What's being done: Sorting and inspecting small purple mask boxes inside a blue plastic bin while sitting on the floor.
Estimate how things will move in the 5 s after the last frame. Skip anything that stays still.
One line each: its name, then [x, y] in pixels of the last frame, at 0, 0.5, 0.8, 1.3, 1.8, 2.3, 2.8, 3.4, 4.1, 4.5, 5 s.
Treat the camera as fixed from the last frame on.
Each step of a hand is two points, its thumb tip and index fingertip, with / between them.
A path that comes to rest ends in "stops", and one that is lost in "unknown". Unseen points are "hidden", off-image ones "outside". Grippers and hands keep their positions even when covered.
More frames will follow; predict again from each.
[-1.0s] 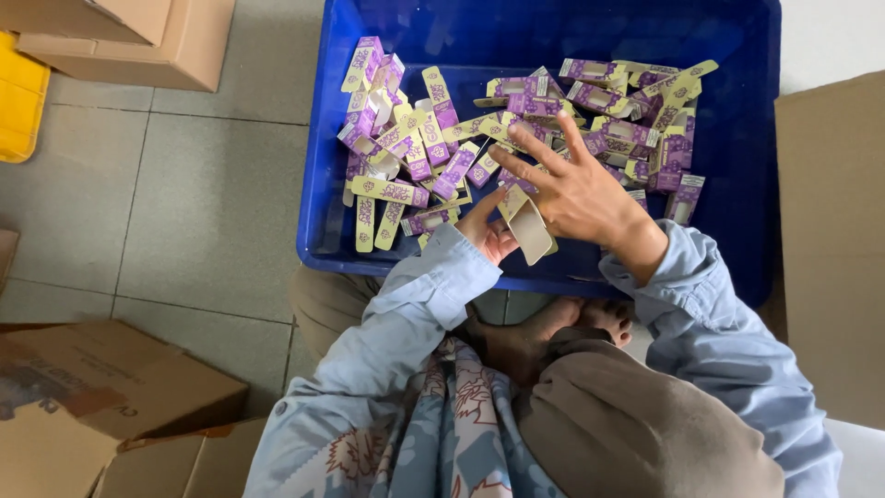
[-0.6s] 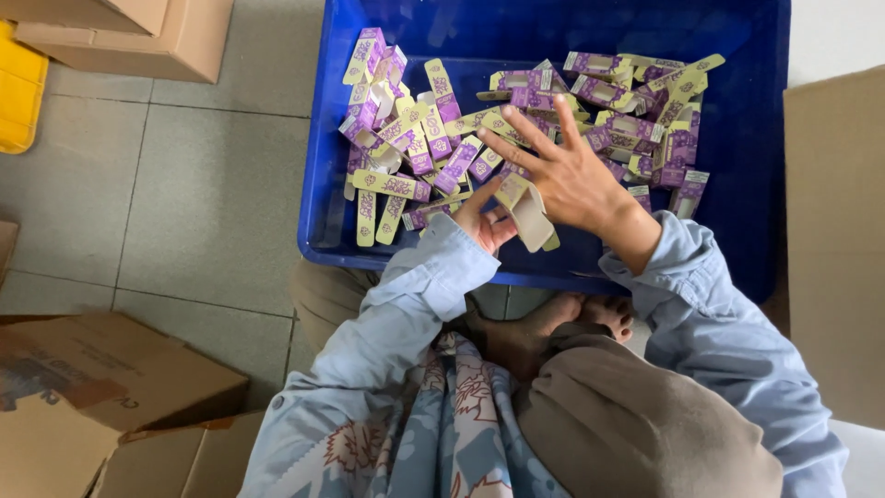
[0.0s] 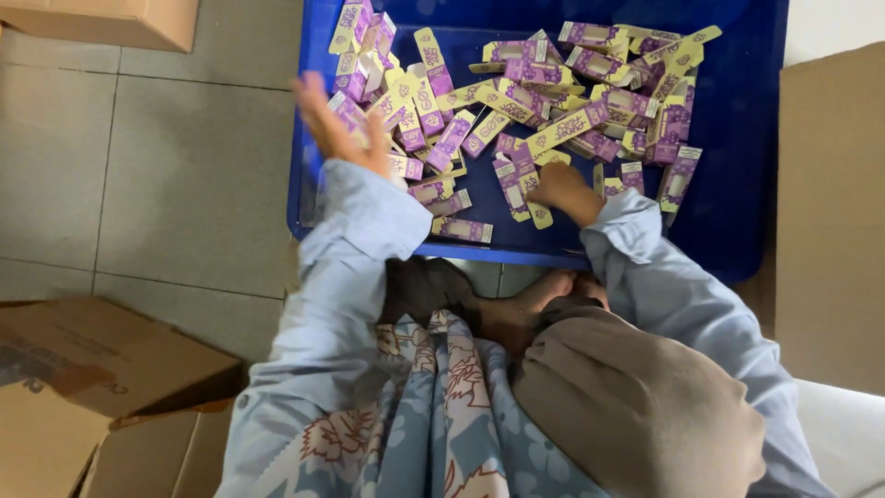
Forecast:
small purple and yellow mask box: [351, 118] [335, 141] stops
small purple and yellow mask box: [520, 184] [503, 107] [510, 112] [513, 122] [514, 127] [533, 133] [526, 133] [533, 142] [527, 140] [524, 140] [526, 148]
left hand: [377, 115]/[313, 79] [538, 130]/[496, 115] [529, 144]/[501, 128] [525, 139]/[517, 148] [534, 150]/[508, 127] [542, 154]/[523, 102] [529, 161]/[521, 103] [538, 166]/[528, 117] [533, 163]/[522, 119] [535, 160]/[521, 113] [538, 163]/[533, 128]
right hand: [533, 199]/[551, 190] [515, 157]/[513, 158] [533, 138]/[523, 140] [526, 132]/[532, 117] [521, 137]/[537, 106] [525, 144]/[558, 90] [516, 149]/[536, 106] [524, 151]/[535, 133] [517, 156]/[537, 124] [518, 154]/[533, 122] [523, 163]/[535, 144]

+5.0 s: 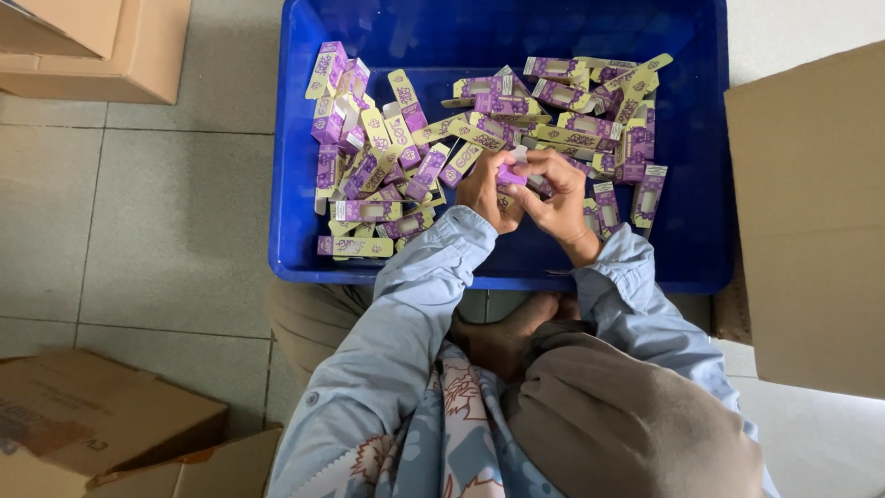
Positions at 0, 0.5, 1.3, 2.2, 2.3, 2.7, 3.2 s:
left hand: [521, 188]/[514, 155] [511, 192]/[503, 148] [512, 199]/[513, 151] [511, 203]/[515, 158] [512, 204]/[516, 159] [514, 205]/[517, 162] [513, 195]/[508, 149]
right hand: [507, 188]/[517, 170] [508, 179]/[522, 159] [528, 155]/[521, 158] [530, 165]/[524, 160] [531, 165]/[526, 165] [536, 171]/[533, 174] [540, 177]/[514, 163]

